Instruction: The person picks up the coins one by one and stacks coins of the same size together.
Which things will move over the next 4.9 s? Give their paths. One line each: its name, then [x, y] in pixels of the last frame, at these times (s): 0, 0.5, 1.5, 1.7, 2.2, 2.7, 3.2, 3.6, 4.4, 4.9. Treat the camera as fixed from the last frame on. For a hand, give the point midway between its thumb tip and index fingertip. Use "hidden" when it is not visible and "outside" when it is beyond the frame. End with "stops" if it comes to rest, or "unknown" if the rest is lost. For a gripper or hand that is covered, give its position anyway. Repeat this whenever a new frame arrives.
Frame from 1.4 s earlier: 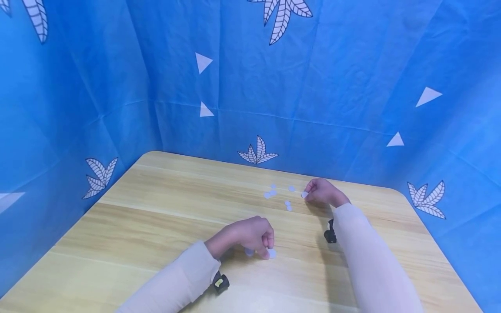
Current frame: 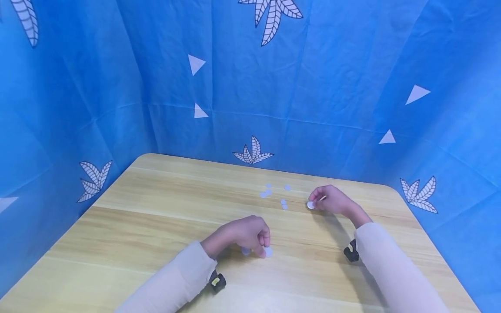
silver coin: [311, 205] [311, 214] [297, 238] [293, 244] [283, 249] [274, 249] [271, 250] [269, 251] stops
right hand: [309, 205] [308, 215] [294, 239] [290, 244] [279, 249] [273, 249] [271, 250] [271, 250] [270, 248] [276, 235]

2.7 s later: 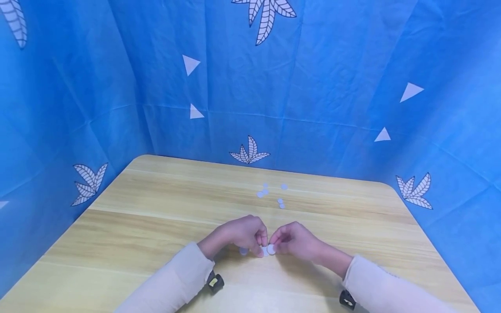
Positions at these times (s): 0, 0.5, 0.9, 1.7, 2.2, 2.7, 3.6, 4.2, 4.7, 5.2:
right hand: [270, 249] [268, 249] [268, 249] [267, 247] [273, 234] [280, 214] [284, 192] [283, 186] stops

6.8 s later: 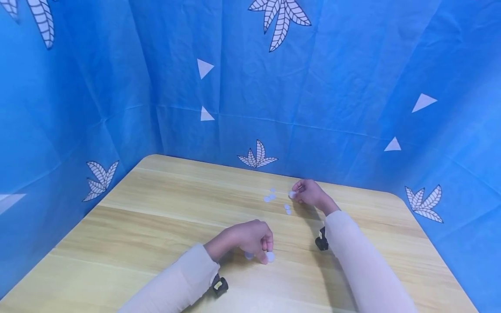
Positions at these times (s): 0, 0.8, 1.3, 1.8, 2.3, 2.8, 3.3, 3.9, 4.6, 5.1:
silver coin: [292, 195] [300, 206] [300, 214] [300, 229] [295, 247] [289, 256] [279, 258] [272, 256] stops
right hand: [291, 195] [299, 207] [299, 215] [298, 229] [291, 247] [285, 258] [278, 259] [273, 257] stops

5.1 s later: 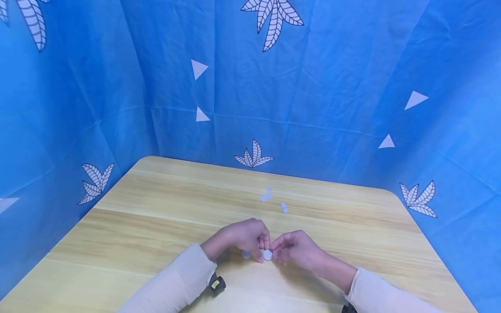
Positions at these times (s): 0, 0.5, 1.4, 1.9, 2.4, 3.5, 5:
right hand: [269, 254] [272, 251] [273, 222] [272, 201] [269, 194] stops

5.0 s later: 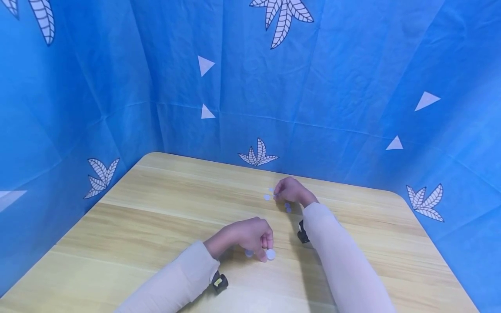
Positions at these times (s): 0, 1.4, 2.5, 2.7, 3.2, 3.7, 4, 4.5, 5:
silver coin: [276, 196] [279, 197] [283, 212] [286, 217] [289, 231] [287, 244] [282, 249] [275, 253] [272, 252]
right hand: [272, 197] [275, 195] [282, 213] [284, 218] [286, 234] [285, 246] [280, 251] [274, 255] [272, 255]

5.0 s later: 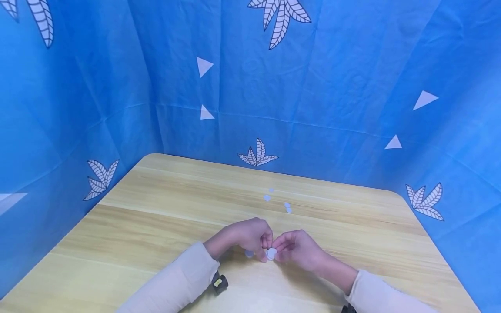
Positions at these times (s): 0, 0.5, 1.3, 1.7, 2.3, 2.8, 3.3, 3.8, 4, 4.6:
right hand: [272, 255] [271, 255] [277, 238] [274, 218] [268, 201] [264, 198] [264, 199] [266, 198] [266, 198] [271, 199]

